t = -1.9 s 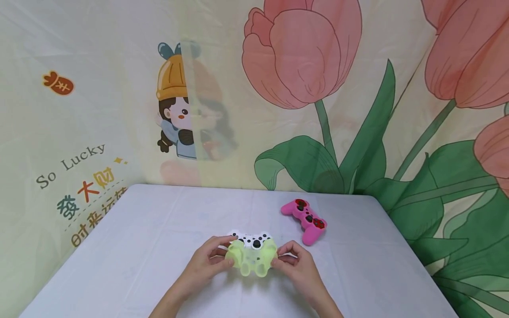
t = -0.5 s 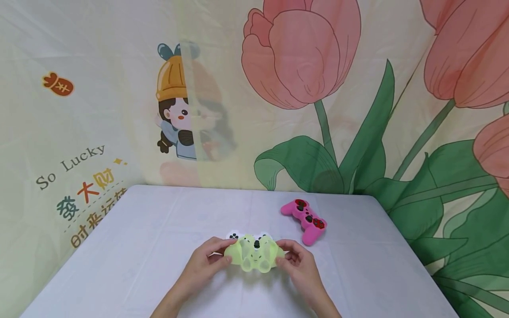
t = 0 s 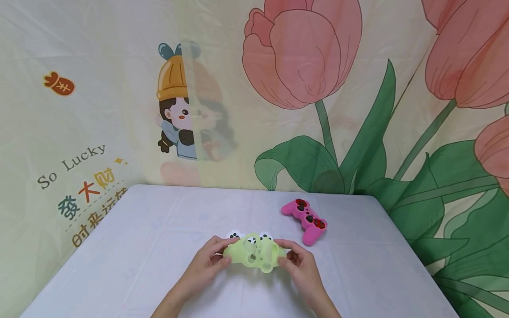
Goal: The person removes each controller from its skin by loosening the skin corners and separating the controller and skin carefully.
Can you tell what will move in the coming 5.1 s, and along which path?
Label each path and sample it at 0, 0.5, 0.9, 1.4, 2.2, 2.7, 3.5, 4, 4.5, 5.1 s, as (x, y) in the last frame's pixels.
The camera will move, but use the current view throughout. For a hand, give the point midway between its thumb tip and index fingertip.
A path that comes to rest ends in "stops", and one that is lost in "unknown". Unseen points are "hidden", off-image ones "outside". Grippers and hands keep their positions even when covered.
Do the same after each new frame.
light green silicone controller skin: (254, 253) (254, 251) (253, 253) (254, 250) (254, 248) (252, 253) (248, 255) (236, 255) (209, 251) (184, 253)
left hand: (233, 250) (232, 251) (231, 252) (231, 252) (229, 249) (229, 249) (225, 247) (211, 247) (185, 242) (160, 245)
right hand: (275, 251) (277, 253) (276, 251) (279, 249) (280, 247) (272, 249) (271, 253) (258, 258) (232, 253) (206, 254)

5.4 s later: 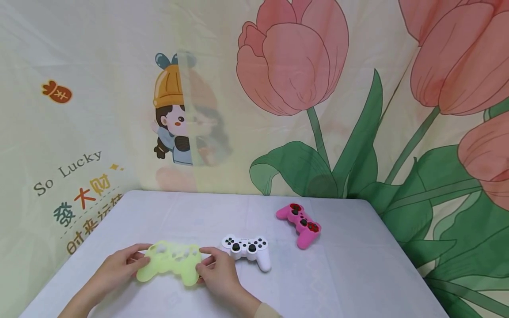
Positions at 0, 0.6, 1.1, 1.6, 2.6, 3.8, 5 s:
white game controller: (245, 247) (245, 247) (245, 247) (245, 247) (245, 248) (229, 234) (193, 224)
left hand: (149, 253) (146, 258) (150, 246) (191, 234) (229, 245) (213, 237) (181, 225)
right hand: (195, 260) (193, 265) (206, 268) (248, 253) (257, 250) (240, 239) (206, 228)

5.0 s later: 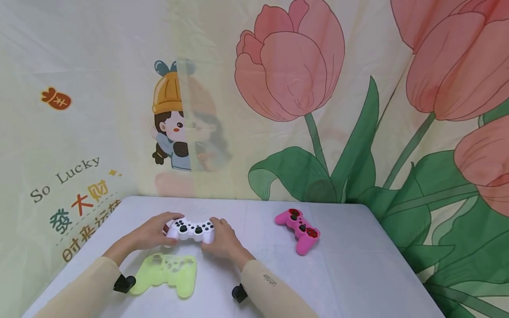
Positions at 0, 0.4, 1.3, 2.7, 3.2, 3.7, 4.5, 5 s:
left hand: (179, 231) (174, 231) (171, 233) (254, 217) (275, 217) (283, 216) (284, 218) (273, 223)
right hand: (204, 233) (199, 234) (199, 235) (309, 238) (314, 241) (312, 241) (313, 241) (307, 243)

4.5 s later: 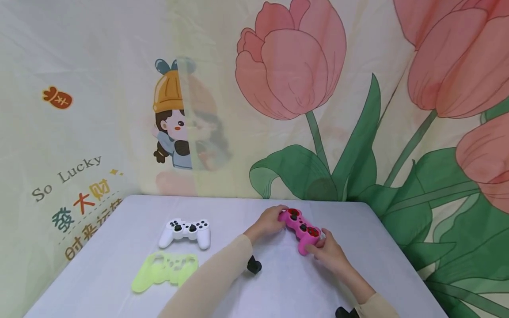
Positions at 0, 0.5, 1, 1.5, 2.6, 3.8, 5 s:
red controller in pink skin: (301, 227) (293, 230) (282, 238) (269, 247) (257, 259) (255, 262) (254, 265)
left hand: (285, 216) (274, 221) (262, 229) (246, 243) (235, 253) (237, 253) (240, 258)
right hand: (314, 239) (308, 240) (299, 244) (285, 253) (274, 262) (271, 256) (268, 261)

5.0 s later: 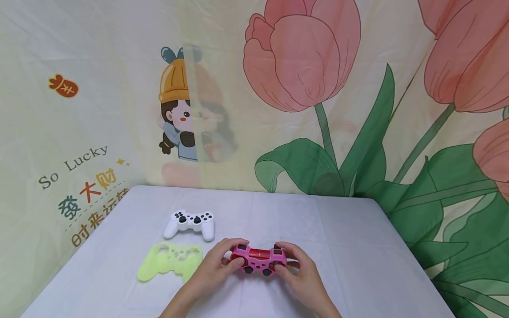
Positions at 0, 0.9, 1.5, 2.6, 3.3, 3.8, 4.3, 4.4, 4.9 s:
left hand: (244, 252) (245, 256) (245, 258) (245, 258) (246, 262) stops
right hand: (273, 256) (272, 255) (264, 260) (268, 262) (272, 265) (273, 266) (274, 270) stops

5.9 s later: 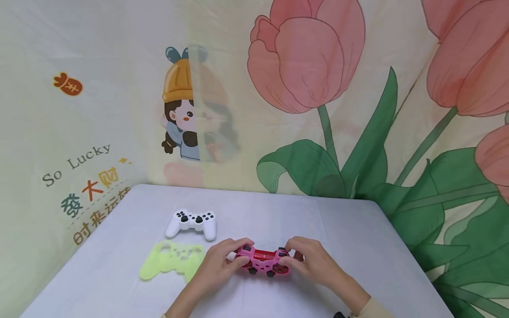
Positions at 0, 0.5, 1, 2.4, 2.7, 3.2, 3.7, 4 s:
right hand: (280, 262) (279, 255) (277, 252) (279, 252) (277, 252) (278, 251) (284, 253) (290, 258)

